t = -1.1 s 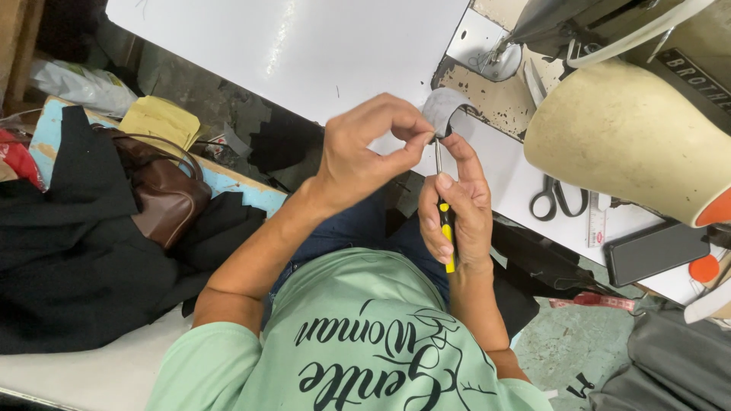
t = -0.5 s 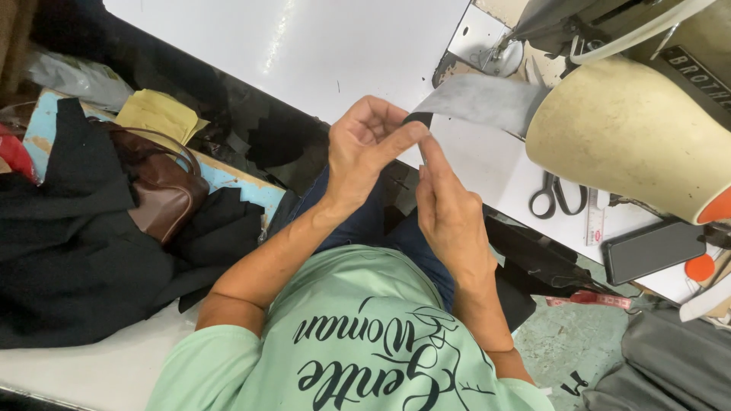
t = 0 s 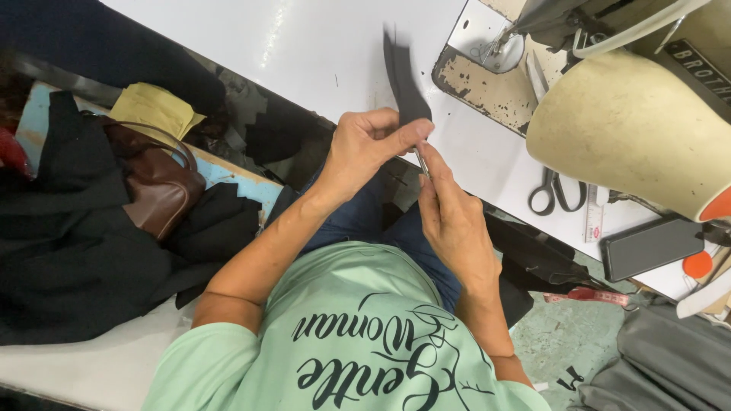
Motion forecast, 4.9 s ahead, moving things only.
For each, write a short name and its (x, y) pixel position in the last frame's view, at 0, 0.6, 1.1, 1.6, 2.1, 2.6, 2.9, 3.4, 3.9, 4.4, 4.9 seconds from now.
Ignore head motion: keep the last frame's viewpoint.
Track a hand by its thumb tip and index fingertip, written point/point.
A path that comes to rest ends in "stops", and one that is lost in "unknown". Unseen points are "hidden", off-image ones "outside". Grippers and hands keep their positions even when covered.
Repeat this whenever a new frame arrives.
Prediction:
black fabric strip: (403, 82) (409, 96) (415, 144) (436, 171) (419, 160) (420, 161) (416, 167) (421, 162) (418, 158) (413, 162) (419, 164)
yellow and black screwdriver: (424, 169) (427, 166) (390, 256) stops
left hand: (418, 120)/(415, 134) (437, 126)/(434, 122) (417, 197)/(414, 192) (422, 238)/(419, 226) (416, 203)/(407, 198) (415, 206)/(411, 194) (415, 219)/(411, 206) (423, 213)/(420, 198) (423, 213)/(414, 202) (421, 219)/(413, 210) (423, 220)/(406, 206)
right hand: (424, 178)/(417, 137) (426, 171)/(451, 128) (408, 224)/(429, 181) (415, 211)/(410, 216) (417, 213)/(408, 217) (423, 210)/(419, 210) (422, 218)/(419, 220) (425, 208)/(432, 201) (430, 207)/(428, 201) (418, 215)/(417, 206) (420, 208)/(412, 202)

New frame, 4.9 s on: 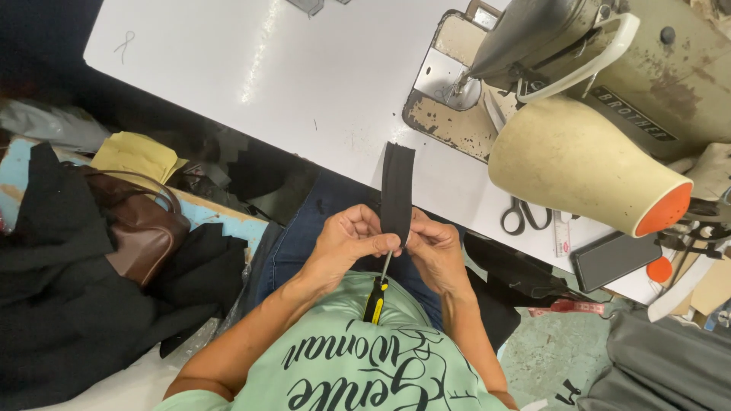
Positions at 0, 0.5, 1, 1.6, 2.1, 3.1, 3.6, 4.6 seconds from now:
black fabric strip: (396, 192) (412, 204) (415, 202) (411, 200) (392, 191) (386, 165) (383, 137) (413, 106)
yellow and black screwdriver: (380, 284) (382, 286) (381, 285) (379, 286) (379, 288) (382, 268) (398, 223) (412, 205)
left hand: (404, 244)/(388, 233) (400, 243)/(372, 229) (397, 238)/(390, 226) (386, 235)/(386, 233) (389, 240)/(388, 242) (398, 219)/(400, 205) (403, 173)/(402, 156) (419, 144)/(417, 141)
right hand: (401, 233)/(393, 228) (402, 241)/(403, 238) (404, 236)/(404, 234) (396, 236)/(399, 234) (397, 238)/(399, 238) (379, 268)/(366, 236) (399, 221)/(422, 175) (413, 196)/(432, 150)

